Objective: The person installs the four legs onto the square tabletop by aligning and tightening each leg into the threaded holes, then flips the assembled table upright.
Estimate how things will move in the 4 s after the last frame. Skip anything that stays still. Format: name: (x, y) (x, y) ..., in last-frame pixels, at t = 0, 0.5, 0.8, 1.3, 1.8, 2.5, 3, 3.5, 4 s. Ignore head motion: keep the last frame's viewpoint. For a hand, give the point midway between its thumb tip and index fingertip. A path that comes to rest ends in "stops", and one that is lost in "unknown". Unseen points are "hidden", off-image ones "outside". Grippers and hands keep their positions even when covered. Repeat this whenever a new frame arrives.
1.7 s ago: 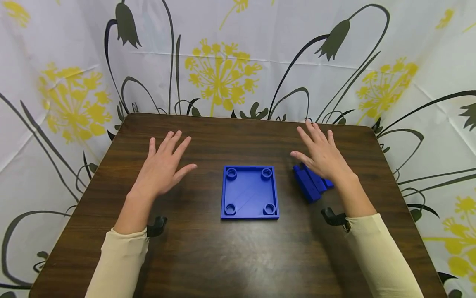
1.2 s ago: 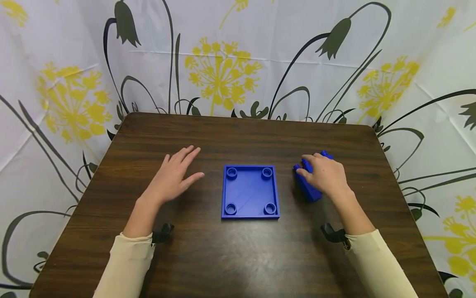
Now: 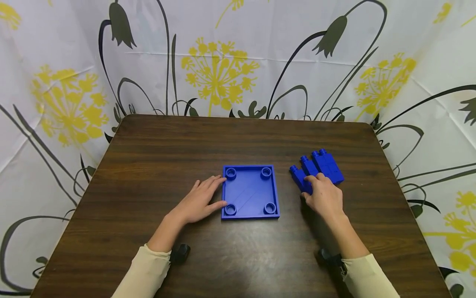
blue square table leg: (303, 182) (303, 181) (303, 182) (299, 178) (299, 167) (247, 159) (234, 161) (232, 162) (228, 163)
right hand: (294, 185) (296, 187) (296, 188) (296, 180) (288, 162) (237, 153) (223, 153) (221, 155) (217, 158)

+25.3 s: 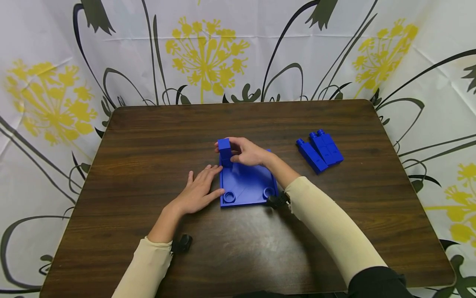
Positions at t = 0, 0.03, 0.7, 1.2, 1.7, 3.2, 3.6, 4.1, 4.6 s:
right hand: (215, 152) (215, 152) (215, 152) (215, 152) (214, 153) (215, 152) (214, 152) (220, 152) (275, 148)

